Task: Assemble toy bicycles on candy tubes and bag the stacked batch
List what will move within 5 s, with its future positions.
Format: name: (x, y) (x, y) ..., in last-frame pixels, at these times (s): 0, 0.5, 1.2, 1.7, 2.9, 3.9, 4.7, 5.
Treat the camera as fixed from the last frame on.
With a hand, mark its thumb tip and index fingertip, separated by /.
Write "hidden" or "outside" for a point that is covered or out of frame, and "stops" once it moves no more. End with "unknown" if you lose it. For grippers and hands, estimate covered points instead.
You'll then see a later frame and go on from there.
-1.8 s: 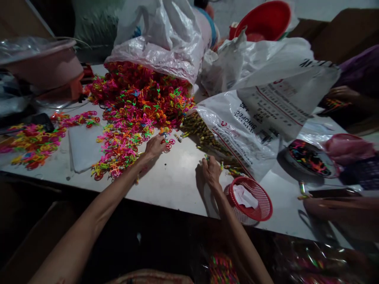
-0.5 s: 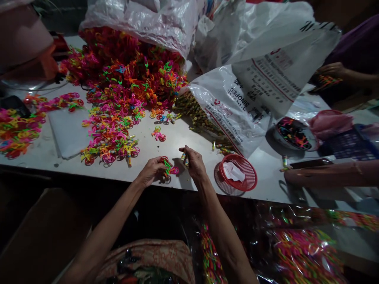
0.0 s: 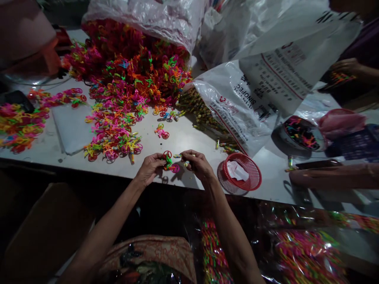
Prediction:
green toy bicycle with red and pink wheels: (170, 163) (167, 161) (127, 138) hidden hidden hidden hidden hidden
yellow toy bicycle with pink wheels: (162, 132) (162, 132) (162, 132) (166, 134) (167, 163) (166, 171) (163, 167) (160, 167)
candy tube: (178, 156) (177, 161) (132, 155) hidden (132, 156) stops
candy tube: (187, 165) (186, 159) (184, 151) (185, 152) (176, 158) (173, 167) (171, 165) (166, 166)
left hand: (169, 162)/(166, 157) (169, 163)/(165, 156) (132, 139)/(129, 127) (164, 135)/(165, 136) (168, 165)/(170, 153) (168, 174)/(173, 160) (164, 171)/(170, 156) (162, 169)/(167, 156)
right hand: (182, 154)/(182, 156) (177, 159)/(176, 159) (181, 142)/(180, 143) (185, 146)/(187, 147) (177, 156)/(176, 157) (174, 165)/(173, 166) (171, 162)/(171, 163) (168, 163)/(167, 164)

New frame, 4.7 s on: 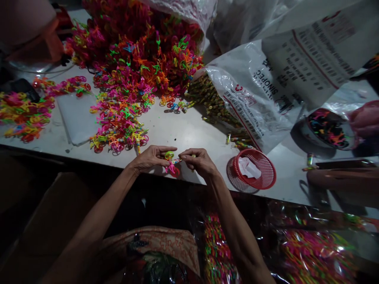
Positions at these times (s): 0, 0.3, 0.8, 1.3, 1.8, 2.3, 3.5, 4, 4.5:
yellow toy bicycle with pink wheels: (171, 163) (168, 163) (144, 146) hidden hidden hidden hidden hidden hidden
blue toy bicycle: (174, 106) (174, 106) (174, 106) (179, 132) (184, 156) (182, 156) (177, 161) (154, 132) (163, 132)
candy tube: (179, 160) (174, 161) (155, 148) (149, 148) (144, 148) (144, 148) (144, 148) hidden hidden
left hand: (171, 166)/(178, 150) (170, 164)/(174, 150) (149, 145)/(154, 136) unknown
right hand: (179, 157)/(178, 157) (175, 158)/(175, 158) (182, 146)/(182, 138) (198, 143)/(197, 146) (197, 139)/(196, 131) (186, 153)/(182, 147) (181, 160)/(183, 160) (178, 139)/(180, 133) (150, 86)/(146, 73)

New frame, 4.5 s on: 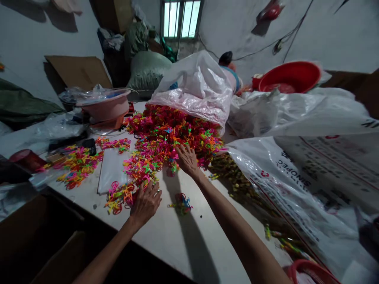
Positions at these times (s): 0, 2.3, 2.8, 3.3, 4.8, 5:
blue toy bicycle: (184, 204) hidden (196, 210) (188, 218) hidden hidden

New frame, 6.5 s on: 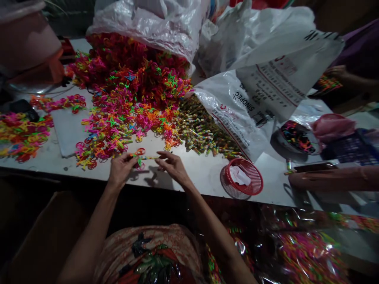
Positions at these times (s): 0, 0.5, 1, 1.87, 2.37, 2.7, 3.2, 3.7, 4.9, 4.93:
green toy bicycle with red and pink wheels: (140, 159) (128, 157) stops
orange toy bicycle with red and yellow wheels: hidden hidden (165, 154) (167, 163) (160, 166) (146, 164) hidden hidden hidden hidden
candy tube: (152, 157) (140, 156) (140, 156) (140, 156) (140, 156) hidden hidden hidden hidden hidden
candy tube: hidden hidden (176, 159) (172, 164) (167, 167) (154, 165) hidden hidden hidden hidden
candy tube: hidden hidden hidden hidden hidden hidden hidden (173, 141) (172, 153) (172, 153)
left hand: (136, 155)/(134, 154) (172, 145)/(177, 141) (169, 159)/(170, 149) (168, 164)/(166, 162) (162, 167)/(158, 165) (144, 161)/(139, 159) (163, 135)/(163, 132) (159, 141)/(157, 140) (146, 143)/(154, 141) (146, 142)/(153, 140)
right hand: (159, 157)/(157, 153) (188, 143)/(184, 143) (175, 156)/(174, 156) (172, 162)/(171, 162) (165, 165)/(165, 165) (155, 161)/(154, 157) (186, 140)/(182, 140) (175, 152)/(171, 149) (169, 151)/(171, 151) (169, 151)/(171, 151)

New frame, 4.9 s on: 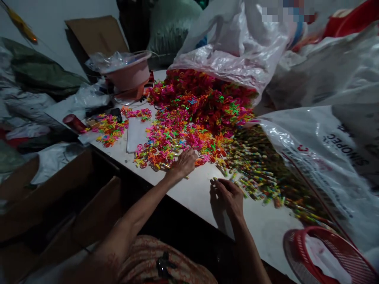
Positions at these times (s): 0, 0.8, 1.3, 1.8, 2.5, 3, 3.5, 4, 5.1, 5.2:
orange toy bicycle with red and pink wheels: hidden (200, 184) (187, 178) hidden hidden hidden hidden hidden hidden hidden
pink toy bicycle with pink and yellow wheels: hidden hidden hidden hidden (196, 185) (201, 190) (199, 190) (186, 177) hidden hidden
candy tube: (214, 181) (205, 187) (191, 183) (182, 176) hidden hidden hidden hidden hidden hidden
candy tube: hidden hidden hidden hidden (209, 189) (209, 191) (206, 191) (192, 180) hidden hidden
left hand: (192, 161)/(199, 162) (203, 188)/(199, 183) (187, 176)/(184, 174) (191, 151)/(192, 150) (199, 184)/(195, 180) (205, 188)/(199, 187) (201, 189)/(196, 186) (188, 174)/(184, 174) (207, 185)/(202, 180) (207, 188)/(202, 180)
right hand: (216, 179)/(217, 179) (208, 186)/(206, 186) (198, 178)/(196, 177) (219, 171)/(219, 171) (210, 188)/(208, 190) (210, 191)/(206, 191) (205, 190)/(201, 190) (195, 181)/(193, 180) (220, 188)/(225, 183) (217, 188)/(222, 185)

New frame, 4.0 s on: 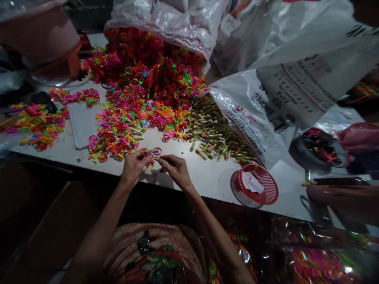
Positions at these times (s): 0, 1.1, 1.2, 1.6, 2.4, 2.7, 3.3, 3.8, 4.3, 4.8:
pink toy bicycle with red wheels: hidden (171, 163) (173, 165) (170, 166) (165, 168) hidden hidden hidden hidden hidden
yellow toy bicycle with red wheels: hidden hidden hidden hidden hidden hidden (178, 142) (176, 162) (175, 166) (175, 168)
candy tube: hidden (183, 159) (181, 161) (177, 165) (171, 167) (155, 160) hidden hidden hidden hidden
candy tube: hidden hidden hidden hidden hidden hidden (197, 158) (187, 163) (184, 166) (181, 169)
left hand: (152, 154)/(149, 154) (173, 159)/(168, 155) (173, 162)/(168, 156) (173, 167)/(170, 156) (165, 165)/(166, 156) (155, 136)/(160, 127) (181, 144)/(181, 141) (174, 161)/(176, 157) (180, 170)/(179, 164) (178, 170)/(178, 166)
right hand: (160, 158)/(159, 158) (184, 158)/(188, 152) (181, 158)/(186, 154) (178, 162)/(180, 162) (170, 167)/(169, 164) (201, 157)/(198, 154) (197, 152)/(194, 155) (187, 160)/(185, 160) (181, 166)/(182, 169) (180, 167)/(180, 169)

